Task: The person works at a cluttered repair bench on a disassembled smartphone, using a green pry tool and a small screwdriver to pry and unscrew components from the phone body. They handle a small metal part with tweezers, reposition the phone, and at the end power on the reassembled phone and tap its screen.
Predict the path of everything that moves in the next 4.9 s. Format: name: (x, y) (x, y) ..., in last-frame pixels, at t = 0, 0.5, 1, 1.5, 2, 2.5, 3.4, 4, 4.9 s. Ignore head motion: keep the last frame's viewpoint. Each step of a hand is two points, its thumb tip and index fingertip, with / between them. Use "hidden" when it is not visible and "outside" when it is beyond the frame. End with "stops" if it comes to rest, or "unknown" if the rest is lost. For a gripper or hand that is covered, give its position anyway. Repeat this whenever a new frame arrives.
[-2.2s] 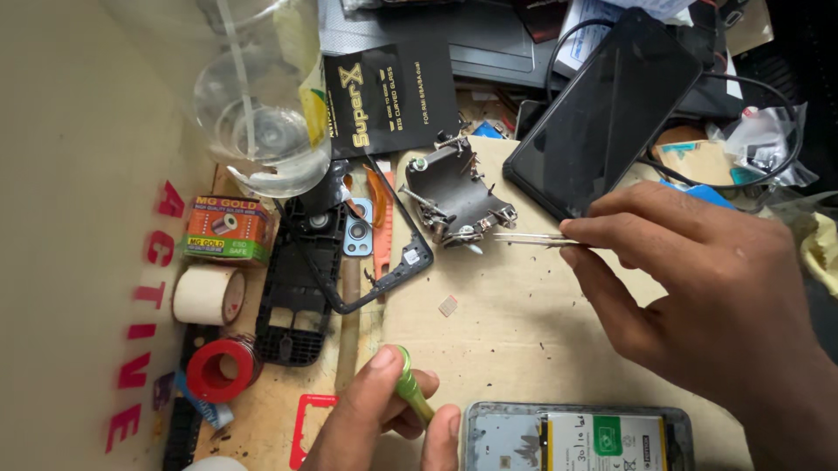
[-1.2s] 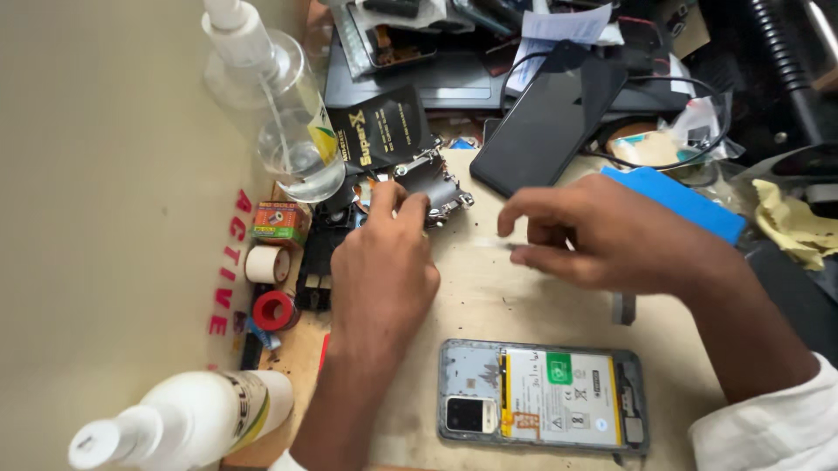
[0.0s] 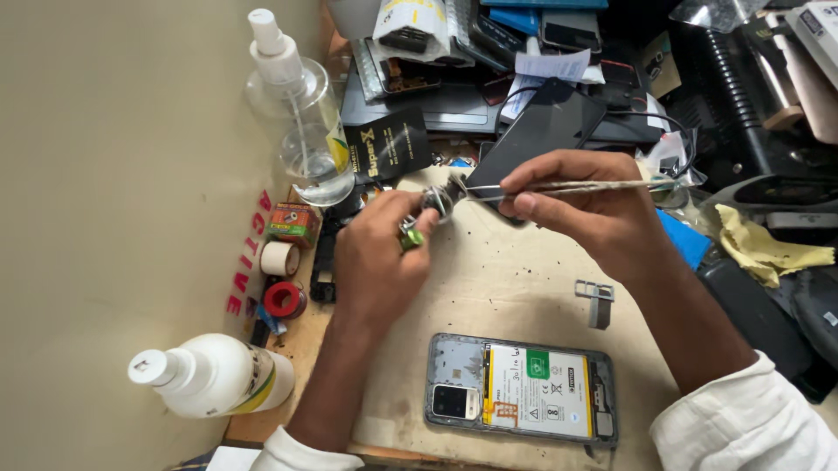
metal tweezers: (576, 187) (568, 218) (554, 253) (567, 201) (553, 205) (527, 228) (534, 229) (504, 255) (564, 282)
green screwdriver: (411, 237) (411, 242) (420, 238) (417, 236) (418, 243) (441, 276) (405, 262) (416, 274) (442, 428)
curved magnet covered with screws: (443, 199) (461, 218) (462, 211) (463, 214) (467, 227) (468, 229) (460, 223) (447, 226) (475, 247)
left hand: (433, 215)/(425, 205) (441, 222)/(441, 219) (446, 216)/(445, 213) (445, 217)/(444, 211) (449, 230)/(446, 224) (466, 251)/(449, 193) (439, 225)/(428, 211) (440, 234)/(430, 231) (435, 349)/(410, 337)
right hand: (521, 201)/(511, 186) (509, 226)/(512, 213) (495, 237)/(496, 222) (514, 212)/(511, 198) (511, 226)/(499, 205) (479, 244)/(483, 219) (476, 243)/(491, 217) (480, 260)/(466, 242) (495, 423)/(493, 379)

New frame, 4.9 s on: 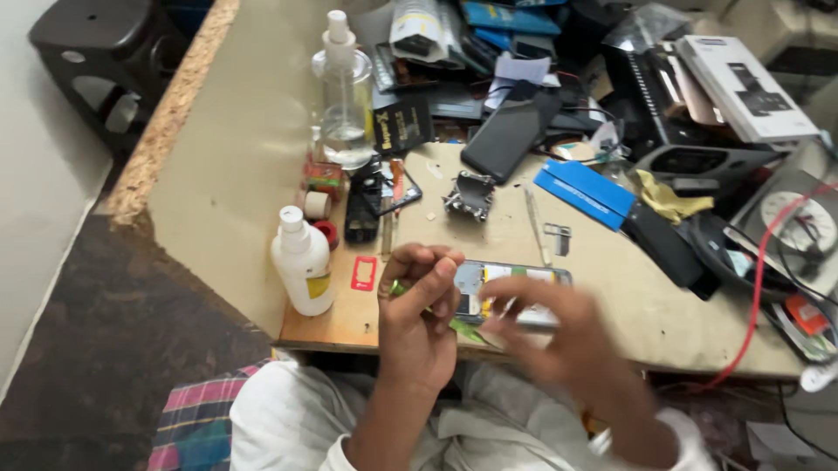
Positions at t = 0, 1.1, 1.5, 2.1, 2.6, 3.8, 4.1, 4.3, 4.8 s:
green screwdriver: (452, 322) (612, 392) (615, 395) (617, 399) (596, 340) (486, 271) (479, 269) (484, 269) (461, 275)
left hand: (446, 264)/(426, 257) (476, 380)/(453, 317) (480, 377)/(460, 324) (485, 370)/(464, 330) (473, 340)/(447, 287) (467, 329)/(421, 262) (468, 326)/(418, 260) (468, 324)/(419, 258) (468, 323)/(416, 252)
right hand: (490, 319)/(488, 285) (578, 390)/(681, 393) (578, 390)/(667, 402) (577, 390)/(667, 410) (575, 337)/(649, 328) (477, 282)/(496, 251) (464, 277)/(486, 247) (458, 273)/(481, 253) (443, 284)/(460, 267)

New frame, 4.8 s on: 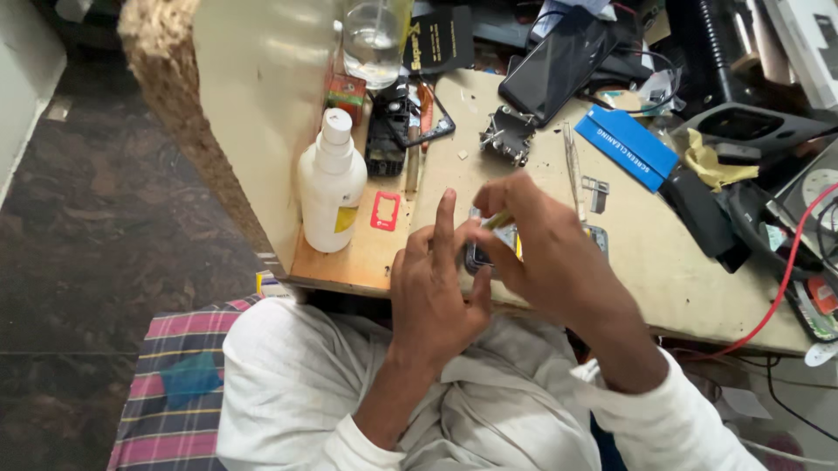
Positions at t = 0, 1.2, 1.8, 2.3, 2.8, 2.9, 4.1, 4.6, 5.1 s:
green screwdriver: (498, 220) (541, 204) (577, 147) (540, 169) (534, 178) (533, 178) (535, 134) (526, 143) (600, 128)
left hand: (486, 273)/(443, 191) (483, 274)/(446, 192) (481, 278)/(459, 207) (476, 284)/(462, 222) (475, 286)/(463, 224) stops
right hand: (475, 227)/(499, 210) (523, 193)/(563, 184) (563, 154)/(561, 145) (525, 179)/(528, 164) (515, 179)/(523, 169) (515, 177)/(523, 170) (533, 142)/(526, 123) (534, 140)/(529, 128) (557, 152)/(556, 139)

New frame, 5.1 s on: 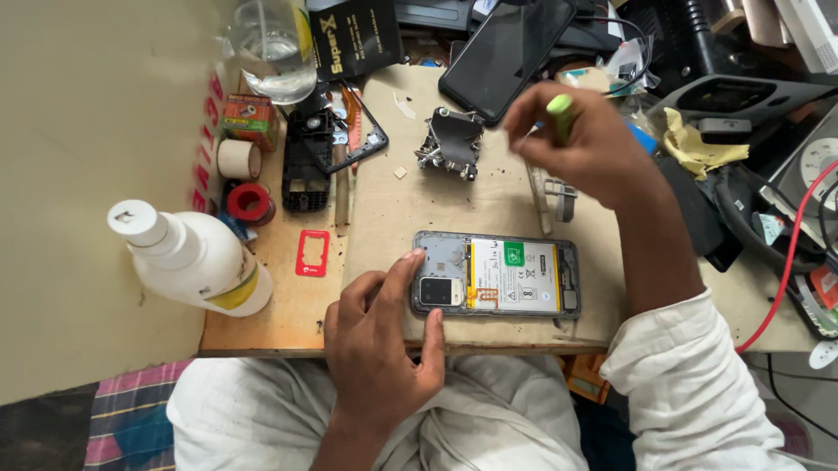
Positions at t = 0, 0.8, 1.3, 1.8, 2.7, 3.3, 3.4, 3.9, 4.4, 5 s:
green screwdriver: (560, 118) (498, 216) (485, 223) (464, 213) (476, 195) (525, 152) (517, 161) (490, 188) (487, 190) (484, 192)
left hand: (435, 317)/(413, 255) (434, 320)/(413, 267) (437, 319)/(424, 278) (441, 316)/(435, 287) stops
right hand: (515, 149)/(513, 135) (493, 239)/(479, 223) (486, 239)/(474, 216) (454, 241)/(443, 231) (484, 219)/(469, 205) (524, 140)/(534, 93) (515, 143)/(526, 117) (495, 170)/(509, 160) (487, 177)/(502, 165) (486, 177)/(500, 165)

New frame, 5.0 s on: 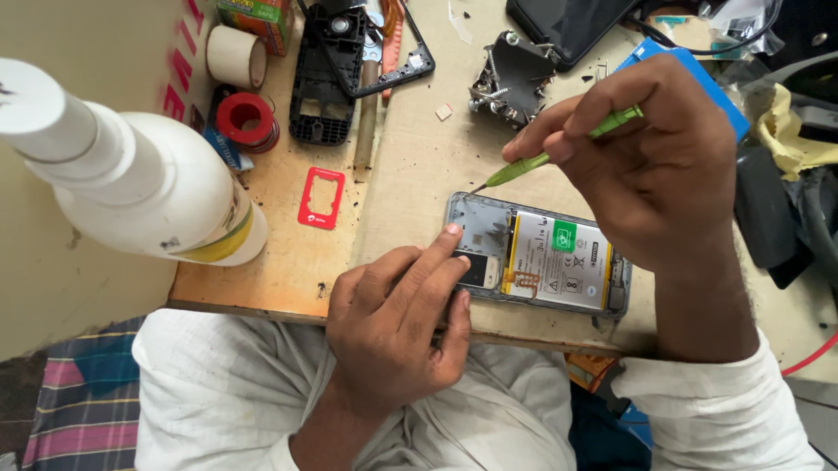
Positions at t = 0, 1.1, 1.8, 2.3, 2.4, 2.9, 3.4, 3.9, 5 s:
green screwdriver: (553, 153) (532, 153) (517, 162) (518, 140) (491, 170) (525, 131) (523, 141) (721, 210) (758, 252)
smartphone with back cover removed: (537, 255) (537, 255) (537, 255) (537, 255) (537, 255) (537, 255) (537, 255) (537, 255) (549, 234)
left hand: (457, 289)/(460, 259) (459, 282)/(459, 246) (462, 270)/(461, 236) (459, 266)/(458, 232) (458, 267)/(457, 234) (459, 268)/(457, 238) (455, 267)/(454, 236) (453, 264)/(452, 231) (430, 261)/(424, 213)
right hand: (557, 134)/(586, 121) (479, 178)/(526, 124) (472, 149)/(514, 108) (475, 140)/(520, 99) (470, 160)/(500, 120) (488, 146)/(533, 98) (483, 150)/(532, 116) (717, 208)/(742, 210) (570, 258)/(557, 185)

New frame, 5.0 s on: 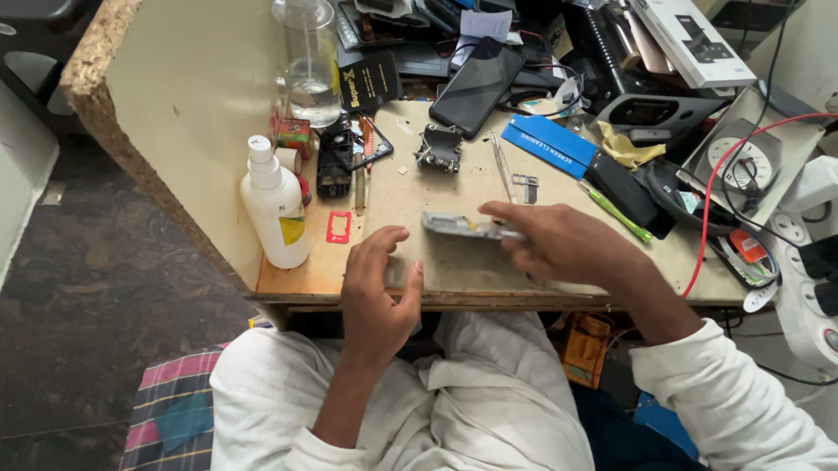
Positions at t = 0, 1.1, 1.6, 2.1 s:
smartphone with back cover removed: (482, 229) (446, 216) stops
left hand: (414, 265)/(402, 231) (397, 200)/(425, 180) (407, 194)/(436, 180) (399, 198)/(437, 183)
right hand: (510, 250)/(486, 205) (466, 222)/(474, 188) (482, 224)/(483, 188) (497, 221)/(486, 193)

